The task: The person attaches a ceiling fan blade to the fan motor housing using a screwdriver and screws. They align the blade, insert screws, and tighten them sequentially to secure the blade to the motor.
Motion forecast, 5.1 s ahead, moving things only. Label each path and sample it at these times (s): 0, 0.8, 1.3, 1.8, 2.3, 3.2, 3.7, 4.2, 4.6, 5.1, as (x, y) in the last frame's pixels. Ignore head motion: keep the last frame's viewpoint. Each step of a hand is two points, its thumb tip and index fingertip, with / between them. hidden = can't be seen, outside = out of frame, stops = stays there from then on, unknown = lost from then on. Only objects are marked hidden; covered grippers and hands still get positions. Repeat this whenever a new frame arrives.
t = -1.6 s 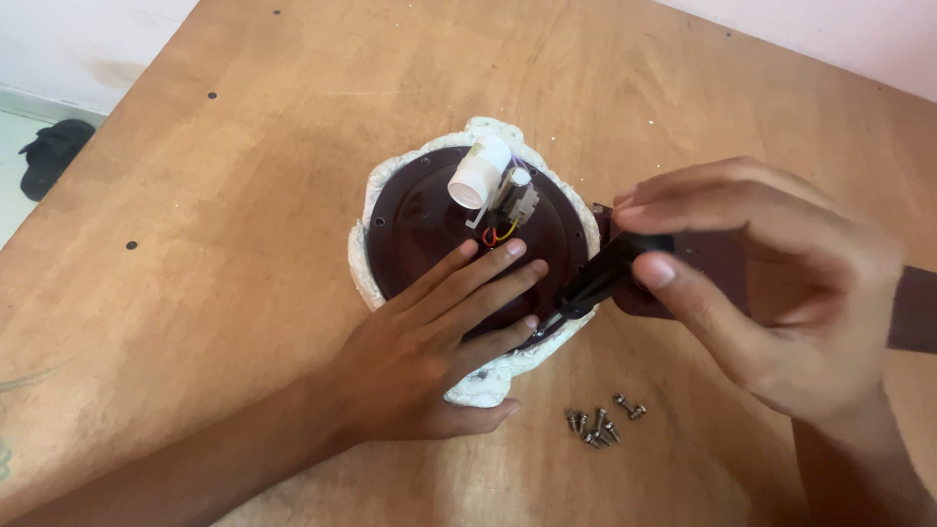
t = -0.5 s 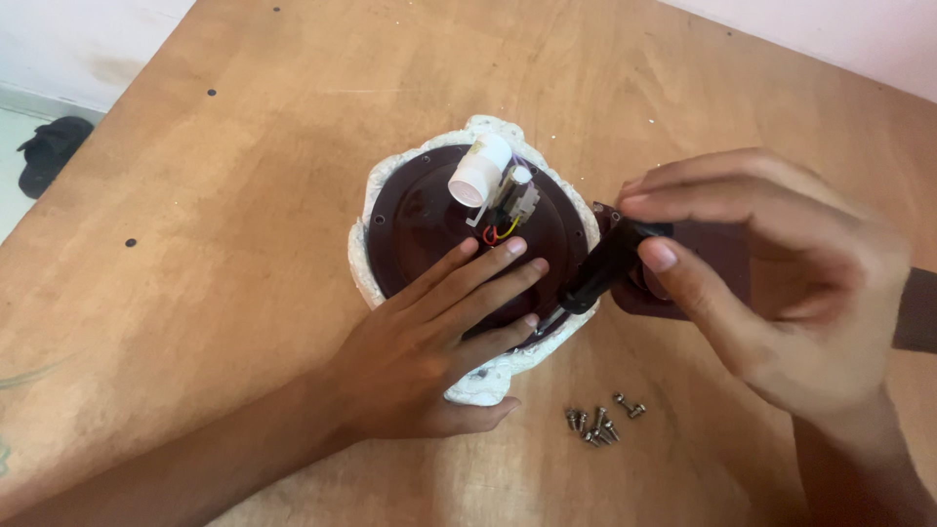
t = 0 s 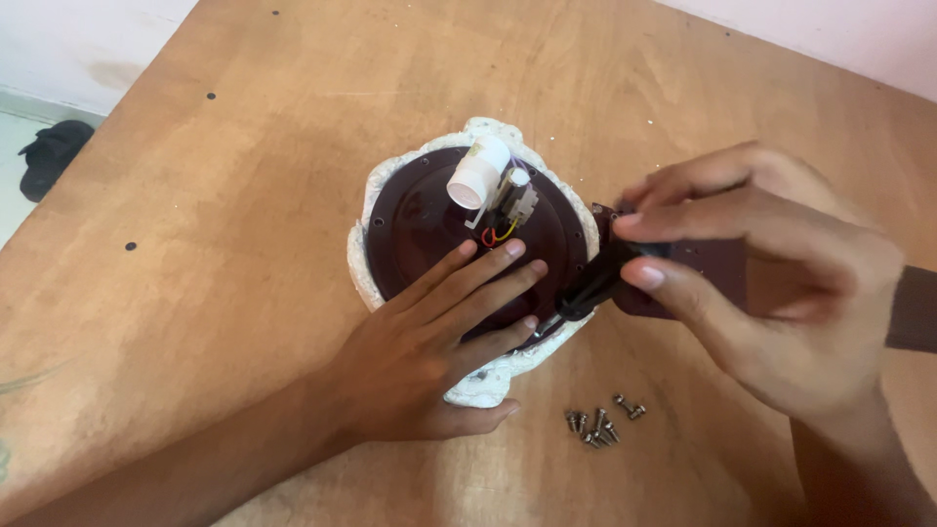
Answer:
right hand: (630, 254)/(634, 212) (635, 245)/(638, 204) (638, 245)/(643, 208) (649, 243)/(650, 205) (643, 246)/(641, 211) (640, 244)/(649, 207) (653, 249)/(653, 208) (636, 250)/(640, 214) (636, 246)/(639, 215) (649, 242)/(672, 191)

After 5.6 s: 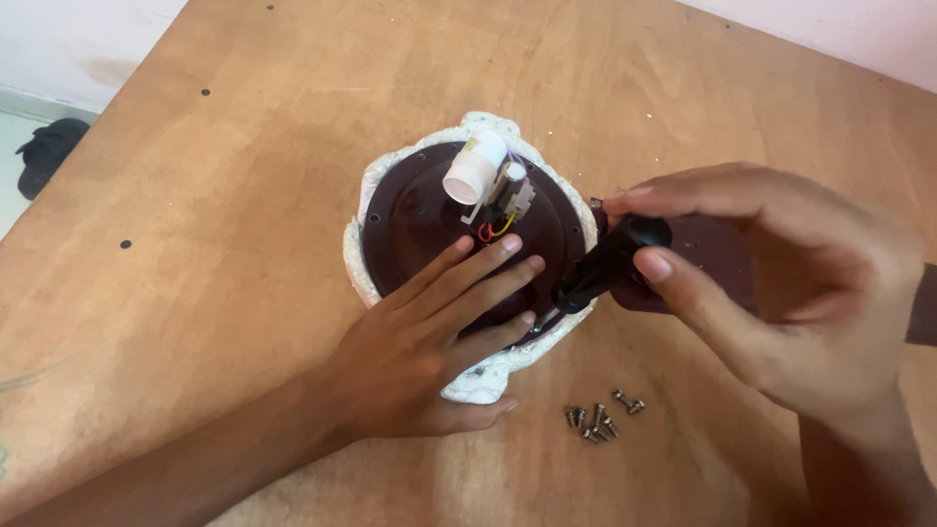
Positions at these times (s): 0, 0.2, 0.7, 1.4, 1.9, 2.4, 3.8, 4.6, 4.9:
right hand: (643, 253)/(644, 205) (622, 250)/(631, 208) (642, 246)/(637, 214) (636, 243)/(630, 206) (634, 253)/(627, 203) (627, 246)/(633, 204) (642, 251)/(639, 201) stops

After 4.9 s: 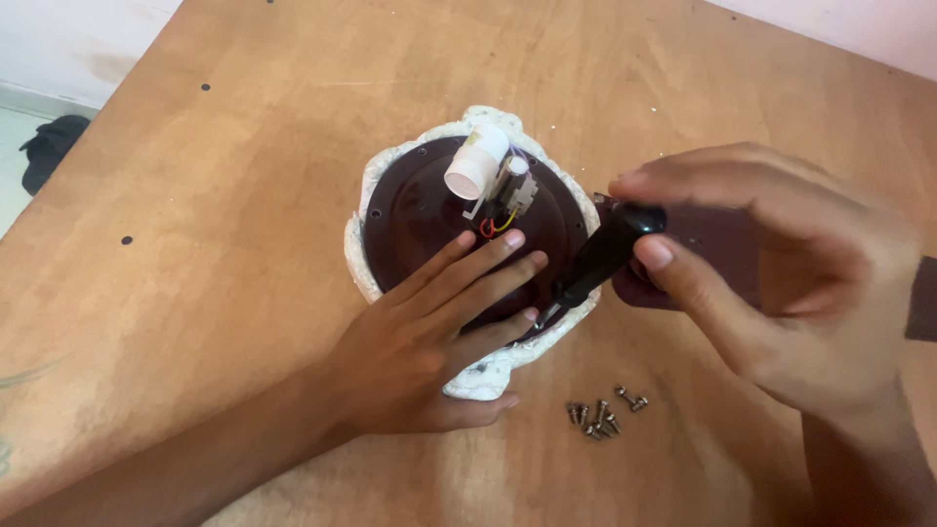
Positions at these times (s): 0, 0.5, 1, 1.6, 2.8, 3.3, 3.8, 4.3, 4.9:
right hand: (645, 241)/(647, 186) (625, 251)/(640, 205) (638, 237)/(647, 202) (632, 241)/(641, 196) (649, 238)/(646, 197) (632, 251)/(637, 208) (631, 245)/(642, 204) (647, 241)/(647, 188) (635, 236)/(638, 193)

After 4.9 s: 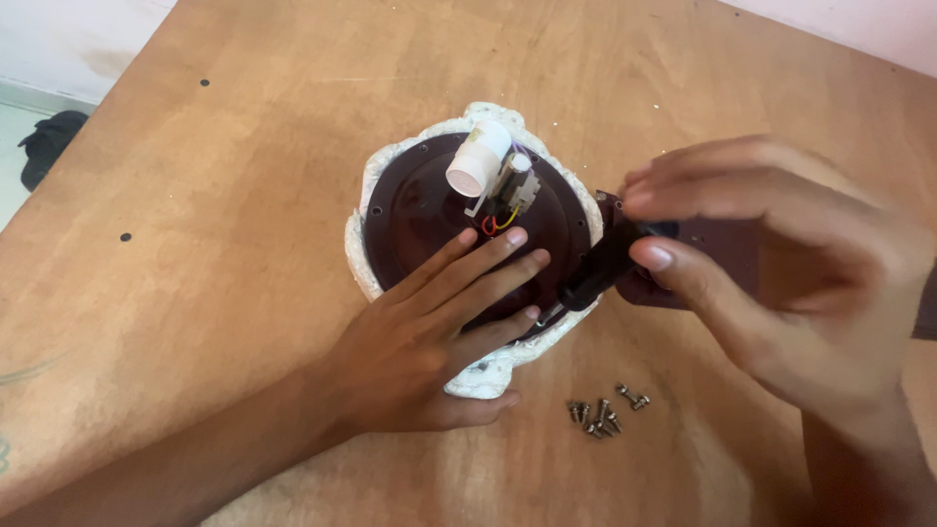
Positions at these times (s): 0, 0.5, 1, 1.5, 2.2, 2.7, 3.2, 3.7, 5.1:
right hand: (642, 234)/(645, 190) (652, 236)/(644, 180) (627, 254)/(636, 198) (646, 233)/(652, 198) (641, 220)/(644, 186) (653, 242)/(651, 193) (646, 238)/(651, 201) (649, 225)/(651, 188) (646, 233)/(650, 195)

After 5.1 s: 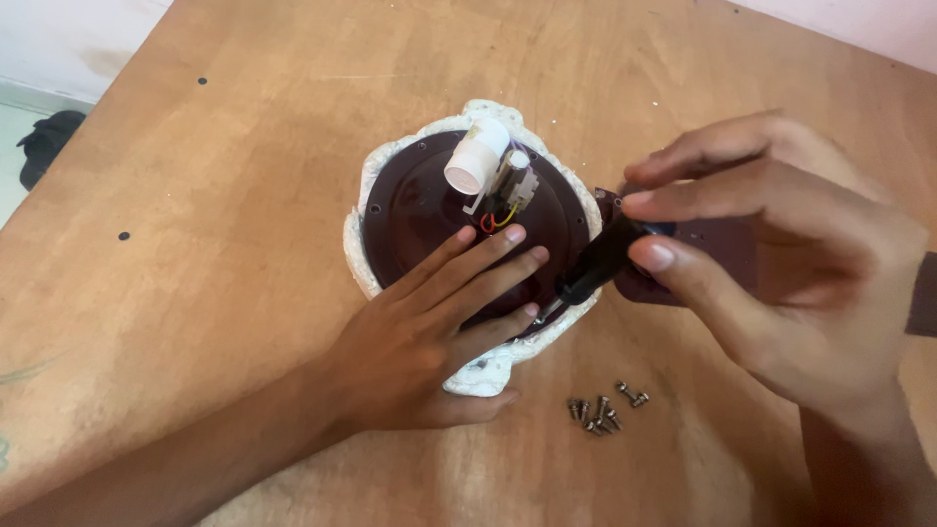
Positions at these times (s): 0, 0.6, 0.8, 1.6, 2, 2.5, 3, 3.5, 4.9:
right hand: (644, 231)/(649, 193) (654, 218)/(635, 181) (659, 223)/(639, 190) (665, 239)/(643, 219) (662, 234)/(639, 214) (628, 259)/(660, 206) (636, 263)/(638, 220) (629, 258)/(627, 211) (624, 286)/(598, 224)

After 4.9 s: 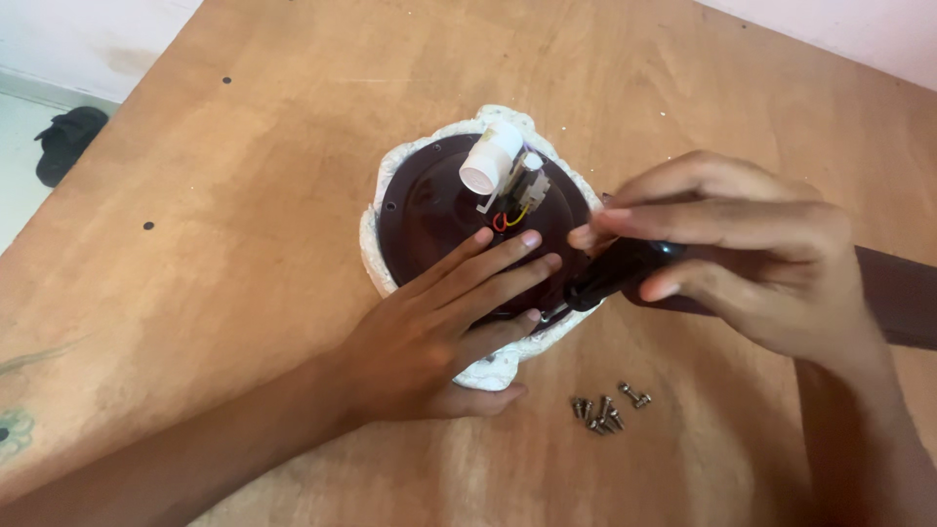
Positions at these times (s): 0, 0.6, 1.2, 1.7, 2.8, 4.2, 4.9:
black-handled screwdriver: (608, 274) (596, 263) (771, 209) (745, 260) (716, 247) (720, 263) (675, 388)
maroon fan blade: (886, 293) (886, 293) (886, 293) (701, 244) (683, 256) (669, 255) (710, 265)
left hand: (512, 387)/(536, 325) (514, 390)/(539, 319) (512, 387)/(534, 297) (522, 388)/(555, 300) (522, 388)/(555, 295) (557, 340)/(579, 248) (560, 340)/(576, 249)
right hand: (633, 281)/(609, 220) (614, 242)/(609, 206) (690, 225)/(717, 155) (687, 316)/(674, 203) (676, 323)/(624, 219) (689, 317)/(628, 210) (642, 397)/(634, 383)

